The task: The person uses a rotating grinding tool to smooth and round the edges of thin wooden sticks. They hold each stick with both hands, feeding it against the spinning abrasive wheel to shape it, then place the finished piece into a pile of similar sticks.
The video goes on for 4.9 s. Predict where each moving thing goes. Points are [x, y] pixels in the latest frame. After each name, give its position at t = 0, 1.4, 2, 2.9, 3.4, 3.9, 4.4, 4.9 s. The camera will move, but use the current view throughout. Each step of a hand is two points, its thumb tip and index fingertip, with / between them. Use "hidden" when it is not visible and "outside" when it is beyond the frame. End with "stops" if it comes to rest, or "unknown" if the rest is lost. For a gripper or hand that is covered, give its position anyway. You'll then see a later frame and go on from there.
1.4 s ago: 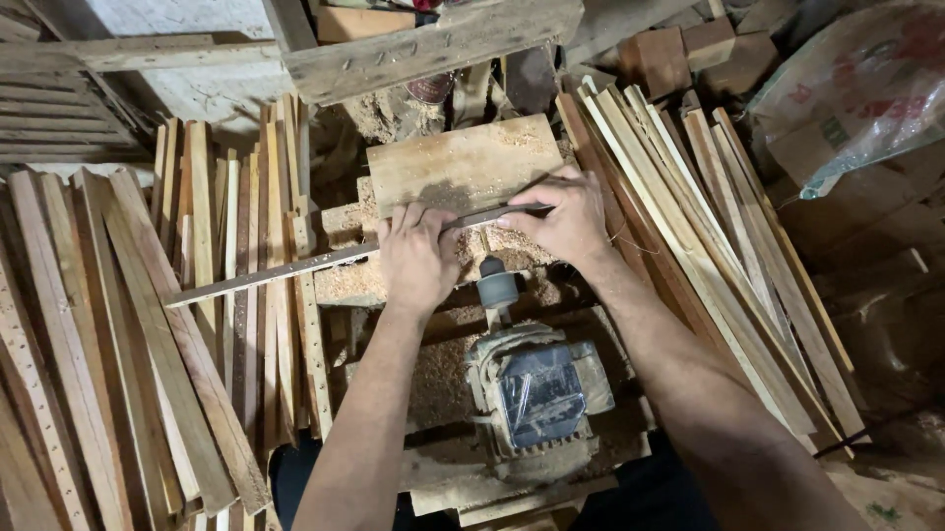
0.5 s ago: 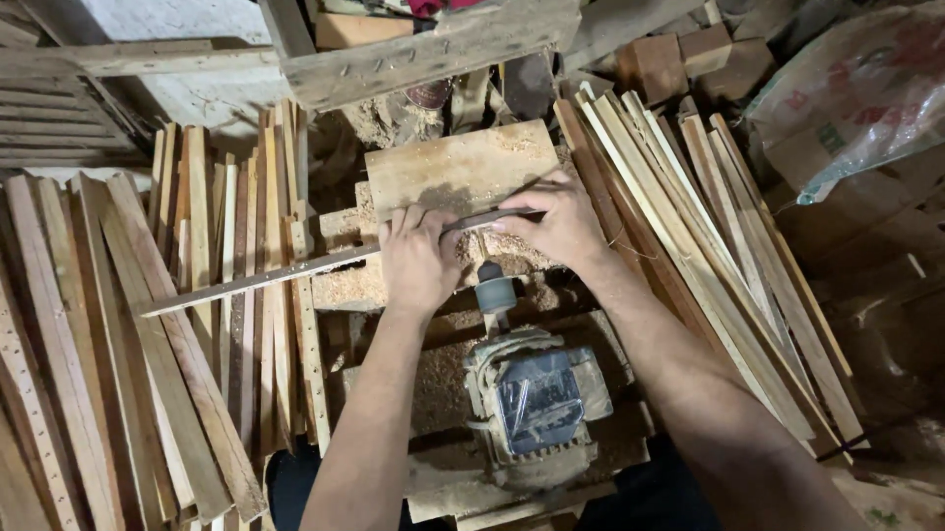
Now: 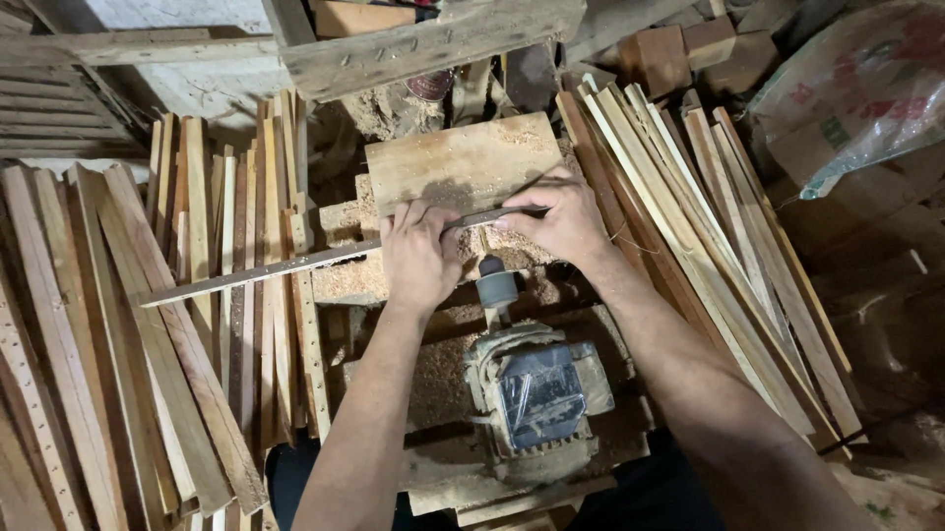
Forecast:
thin brownish wooden stick with a row of holes: [347, 252] [323, 254] [316, 259] [303, 262] [300, 265] [287, 262] stops

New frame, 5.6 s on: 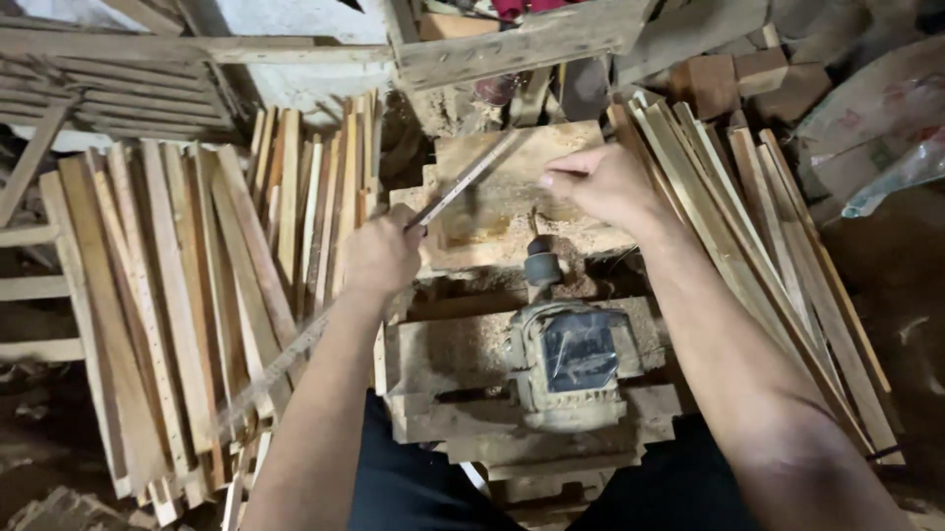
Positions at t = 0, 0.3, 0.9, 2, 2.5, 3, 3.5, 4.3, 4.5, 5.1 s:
thin brownish wooden stick with a row of holes: [381, 265] [395, 301] [280, 302] [230, 297] stops
pale flat wooden stick: [787, 265] [787, 265] [787, 265] [787, 265] [787, 265] [790, 266] [815, 243] [619, 200] [613, 189] [660, 130]
left hand: [421, 235]/[414, 231] [397, 251]/[395, 247] [230, 292]/[249, 289] [631, 211]/[630, 194] [812, 306]/[801, 270] [806, 309]/[794, 282] [740, 248]/[736, 231] [498, 208]/[494, 190] [506, 223]/[497, 198] [520, 205]/[512, 181]
right hand: [543, 189]/[541, 173] [409, 333]/[411, 316] [265, 349]/[268, 345] [625, 237]/[613, 209] [806, 265]/[812, 260] [773, 279]/[779, 281] [791, 233]/[795, 226] [609, 229]/[614, 196] [608, 202]/[610, 176] [637, 130]/[628, 135]

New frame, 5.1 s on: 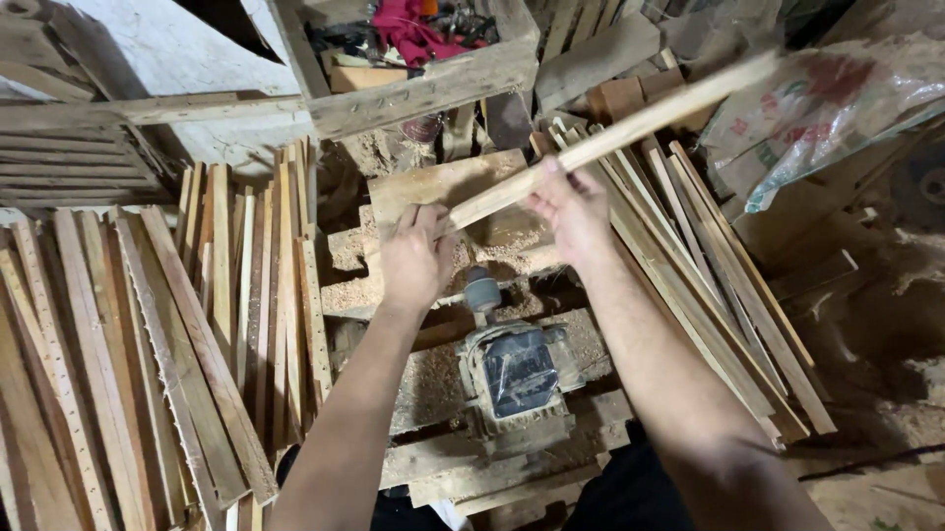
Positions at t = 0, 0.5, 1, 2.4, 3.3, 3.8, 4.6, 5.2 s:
pale flat wooden stick: [569, 158] [505, 93] [521, 221] [574, 204] [576, 207] [576, 207] [576, 208] [567, 206]
left hand: [456, 237]/[445, 216] [520, 228]/[514, 228] [395, 247]/[382, 226] [449, 246]/[447, 225] [452, 251]/[448, 236] [446, 252]/[444, 238] stops
right hand: [547, 159]/[542, 164] [488, 123]/[493, 61] [526, 236]/[514, 212] [482, 238]/[486, 216] [488, 239]/[495, 219] [485, 237]/[490, 208] [489, 239]/[496, 218] [486, 234]/[492, 210]

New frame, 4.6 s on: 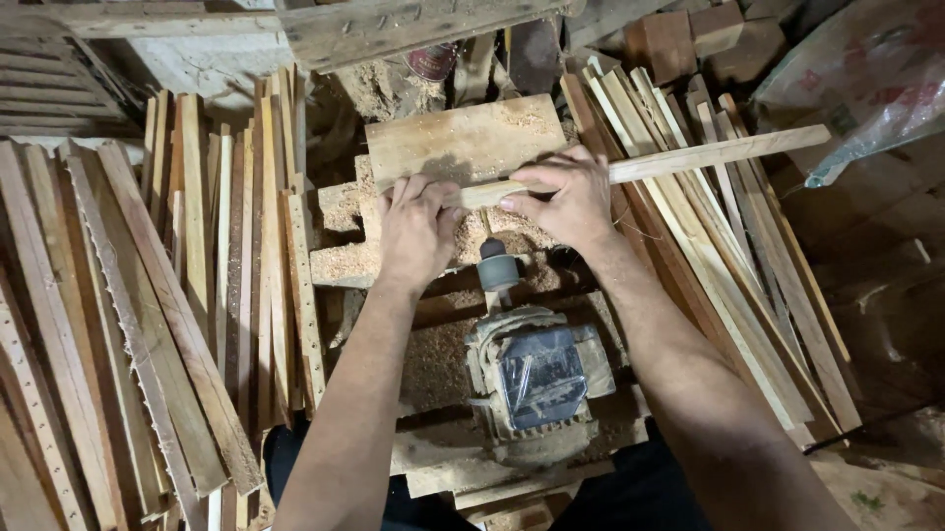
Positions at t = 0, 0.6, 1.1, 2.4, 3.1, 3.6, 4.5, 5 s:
pale flat wooden stick: [613, 173] [603, 170] [600, 168] [589, 174] [544, 176] [527, 180] [522, 184] [522, 186]
left hand: [458, 214]/[456, 196] [450, 214]/[448, 197] [455, 215]/[452, 195] [450, 217]/[444, 197] [421, 221]/[414, 197] [436, 215]/[432, 192] [452, 215]/[441, 195] [453, 214]/[442, 196]
right hand: [506, 204]/[516, 179] [503, 198]/[512, 169] [503, 201]/[514, 177] [500, 203]/[509, 174] [527, 194]/[534, 168] [517, 196]/[526, 169] stops

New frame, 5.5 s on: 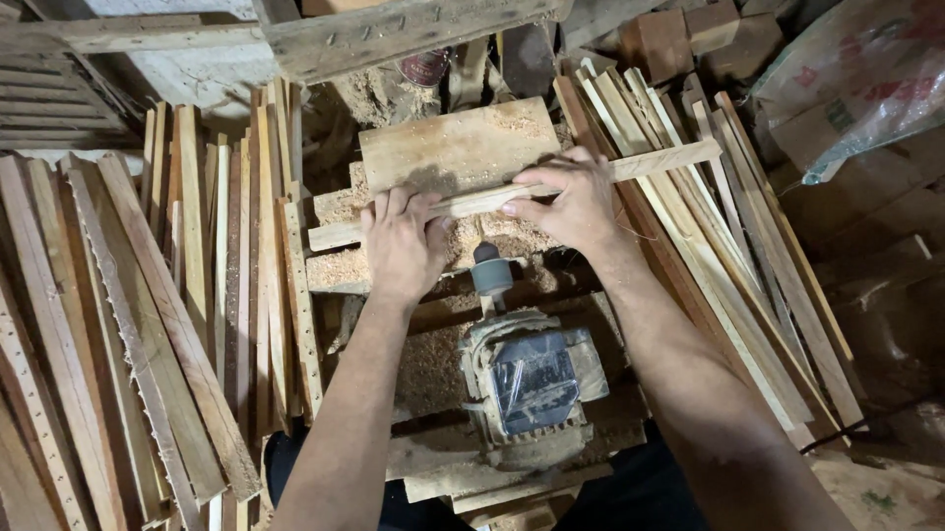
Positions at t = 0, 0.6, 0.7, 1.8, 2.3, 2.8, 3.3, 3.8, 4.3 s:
pale flat wooden stick: [515, 193] [516, 197] [501, 186] [493, 196] [494, 199] [477, 194] [475, 197] [474, 201] [459, 198]
left hand: [447, 222]/[438, 203] [447, 224]/[437, 208] [437, 218]/[429, 201] [440, 224]/[430, 207] [442, 227]/[430, 209] [428, 222]/[418, 197] [433, 223]/[422, 204] [433, 226]/[425, 206] [419, 221]/[409, 201]

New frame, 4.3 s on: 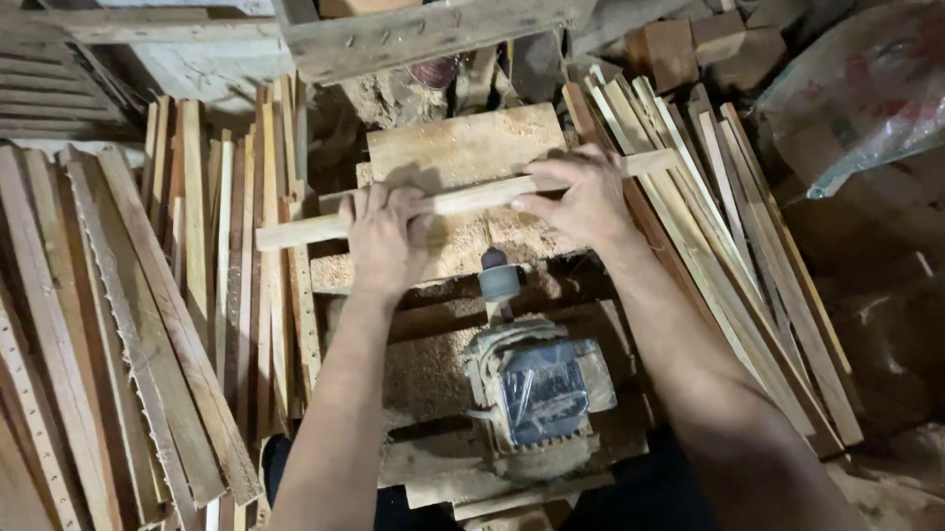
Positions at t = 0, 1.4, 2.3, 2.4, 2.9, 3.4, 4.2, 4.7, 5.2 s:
pale flat wooden stick: [470, 198] [463, 207] [444, 208] [444, 209] [443, 211] [427, 208] [423, 211] [423, 215] [391, 206]
right hand: [515, 205]/[526, 175] [518, 209]/[526, 187] [515, 206]/[524, 183] [516, 208]/[525, 185] [519, 208]/[526, 186] [513, 206]/[522, 180] [509, 208]/[521, 185] [513, 212]/[524, 190] [532, 194]/[543, 165]

